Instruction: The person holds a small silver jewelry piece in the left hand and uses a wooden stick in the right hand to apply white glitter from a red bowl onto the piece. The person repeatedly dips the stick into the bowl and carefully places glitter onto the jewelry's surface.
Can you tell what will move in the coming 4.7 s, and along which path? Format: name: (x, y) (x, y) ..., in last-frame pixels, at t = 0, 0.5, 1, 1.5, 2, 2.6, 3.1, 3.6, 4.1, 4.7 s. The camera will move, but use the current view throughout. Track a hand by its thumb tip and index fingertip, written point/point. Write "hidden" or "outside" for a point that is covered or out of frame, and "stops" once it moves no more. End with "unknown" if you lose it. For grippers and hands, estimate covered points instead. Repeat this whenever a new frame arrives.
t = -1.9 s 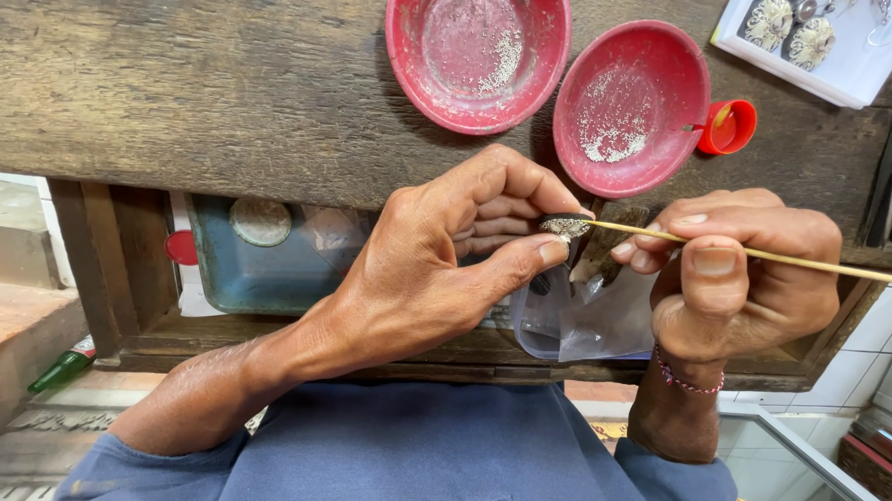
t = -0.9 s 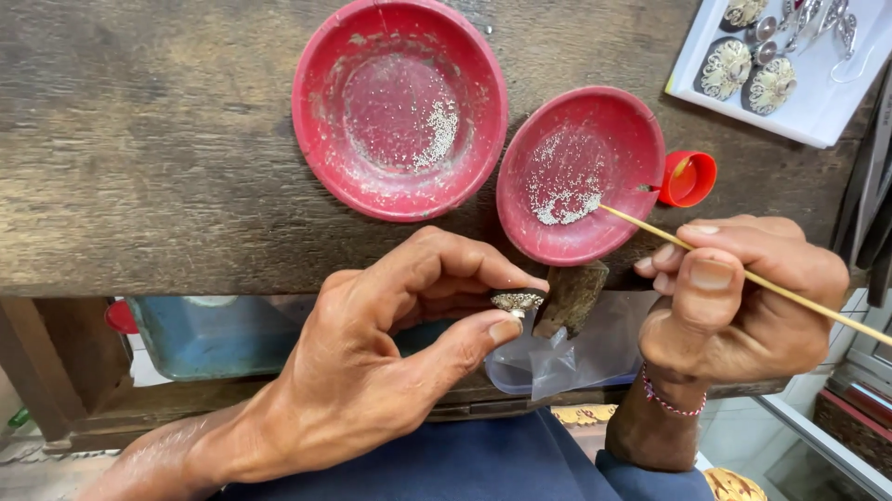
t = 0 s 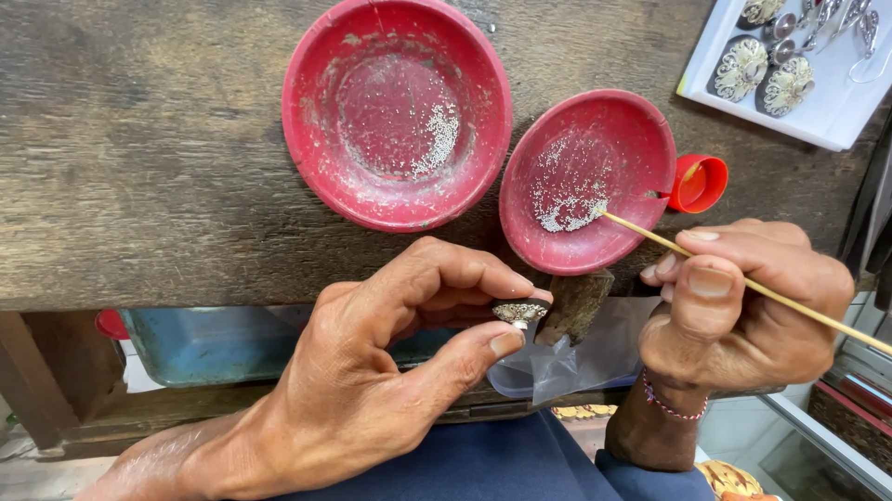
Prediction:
thin wooden stick: (747, 281) (747, 279) (745, 279) (744, 280) (742, 280) (738, 280) (737, 279) (741, 289) (706, 341) (703, 337)
right hand: (713, 248)/(699, 244) (715, 247)/(700, 244) (711, 245)/(699, 245) (710, 248)/(698, 245) (706, 248)/(694, 240) (703, 247)/(688, 242) (702, 246)/(682, 243) (733, 266)/(722, 259) (703, 339)/(683, 311) (681, 322)/(665, 304)

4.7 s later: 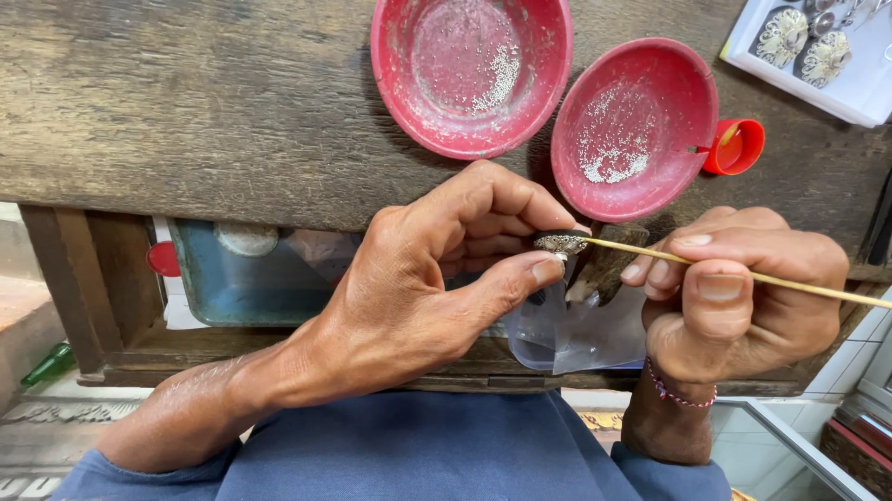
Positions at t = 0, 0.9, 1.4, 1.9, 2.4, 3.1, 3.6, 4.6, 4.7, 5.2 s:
thin wooden stick: (737, 271) (737, 276) (739, 279) (752, 298) (744, 303) (742, 299) (740, 299) (747, 296) (745, 297) (746, 310)
right hand: (718, 251)/(700, 247) (721, 260)/(700, 248) (720, 259)/(697, 250) (720, 275)/(707, 253) (702, 279)/(691, 257) (701, 276)/(688, 253) (697, 276)/(678, 255) (713, 272)/(696, 255) (710, 274)/(695, 252) (689, 278)/(674, 261)

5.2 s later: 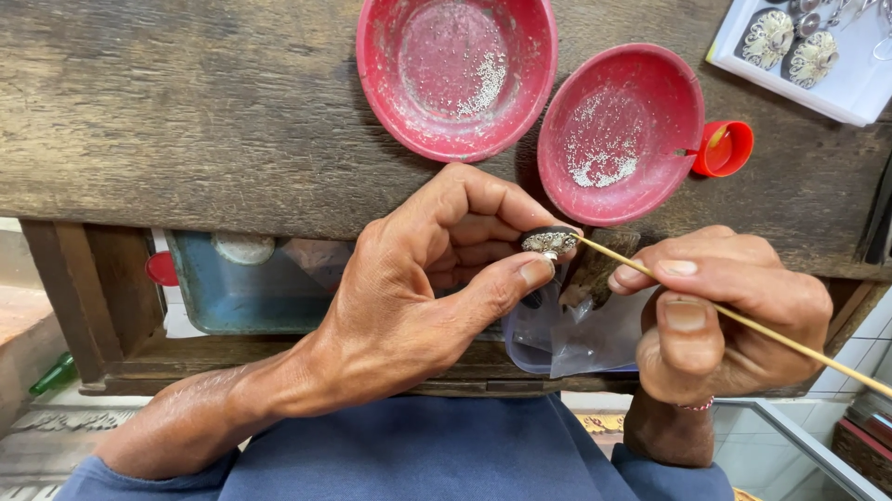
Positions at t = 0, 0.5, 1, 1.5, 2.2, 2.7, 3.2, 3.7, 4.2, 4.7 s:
thin wooden stick: (733, 315) (787, 286) (773, 247) (768, 239) (766, 233) (766, 232) (768, 231) (769, 234) (780, 234) (778, 234)
left hand: (542, 268)/(539, 228) (543, 270)/(547, 226) (544, 271)/(557, 218) stops
right hand: (677, 282)/(663, 265) (746, 247)/(737, 237) (733, 208)/(723, 205) (733, 201)/(731, 202) (739, 194)/(726, 192) (730, 195)/(718, 193) (730, 193)/(726, 190) (723, 196)/(713, 188) (732, 193)/(725, 180) (728, 193)/(711, 183)

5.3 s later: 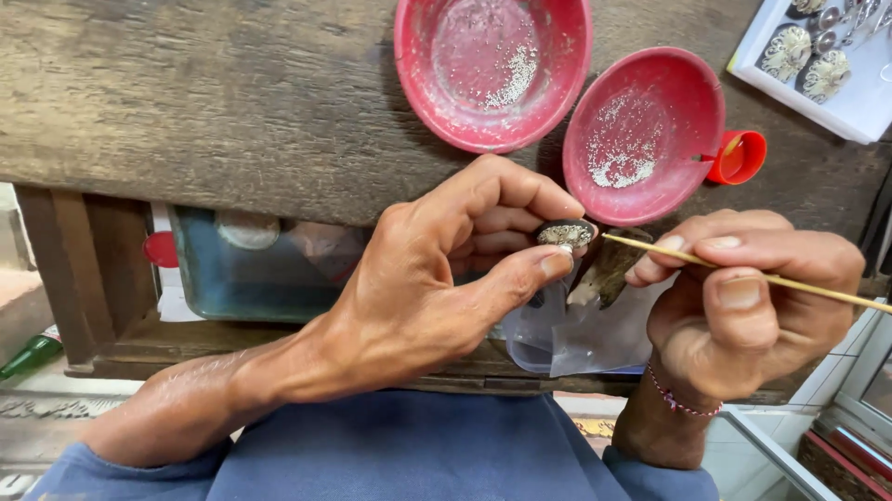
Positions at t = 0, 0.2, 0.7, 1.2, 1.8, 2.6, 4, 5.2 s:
thin wooden stick: (747, 273) (743, 276) (736, 274) (731, 271) (731, 272) (746, 274) (762, 263) outside
right hand: (738, 267)/(722, 246) (723, 265)/(714, 248) (711, 266)/(702, 249) (706, 263)/(695, 245) (708, 264)/(697, 246) (728, 265)/(718, 246) (746, 240)/(727, 225) (844, 194)/(830, 191)

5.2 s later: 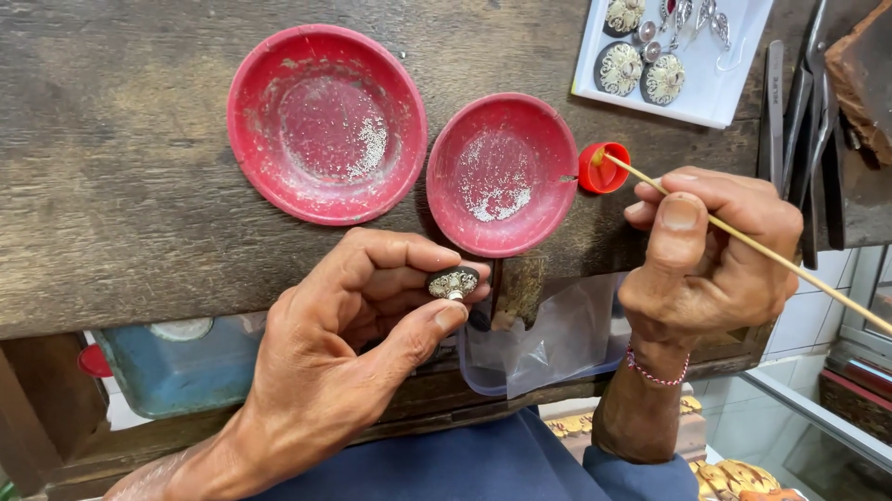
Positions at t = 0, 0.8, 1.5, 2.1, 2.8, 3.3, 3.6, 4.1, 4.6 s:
thin wooden stick: (747, 241) (741, 229) (627, 345) (622, 346) (613, 340) (622, 328) (624, 326) stops
right hand: (691, 192)/(687, 187) (713, 199)/(704, 194) (601, 319)/(587, 307) (570, 318)/(569, 297) (559, 312)/(556, 295) (567, 299)/(555, 291) (570, 298)/(560, 291) (585, 307)/(571, 280) (578, 300)/(565, 279)

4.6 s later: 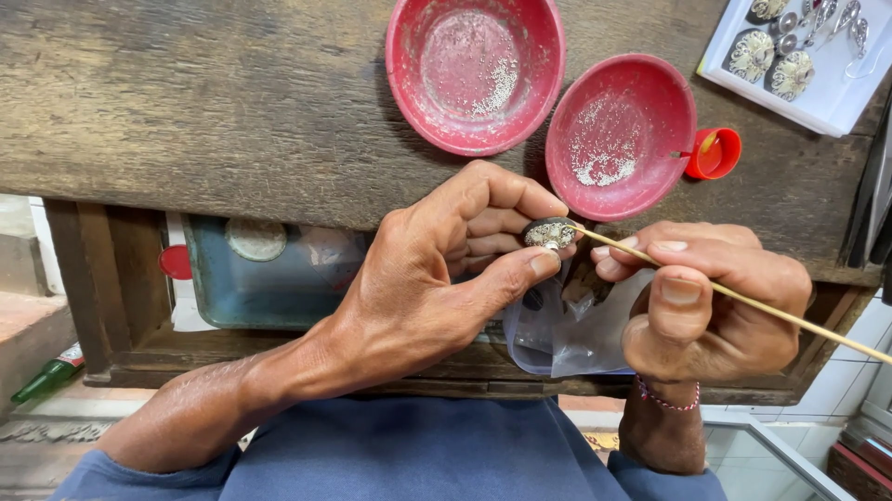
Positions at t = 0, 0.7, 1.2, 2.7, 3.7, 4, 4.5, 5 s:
thin wooden stick: (733, 294) (725, 294) (725, 293) (710, 279) (704, 278) (704, 279) (717, 279) (715, 279)
right hand: (686, 261)/(663, 247) (685, 266)/(669, 248) (681, 262)/(675, 246) (680, 257)/(670, 248) (678, 257)/(669, 247) (680, 258)/(672, 249) (694, 259)/(685, 246) (689, 262)/(683, 246)

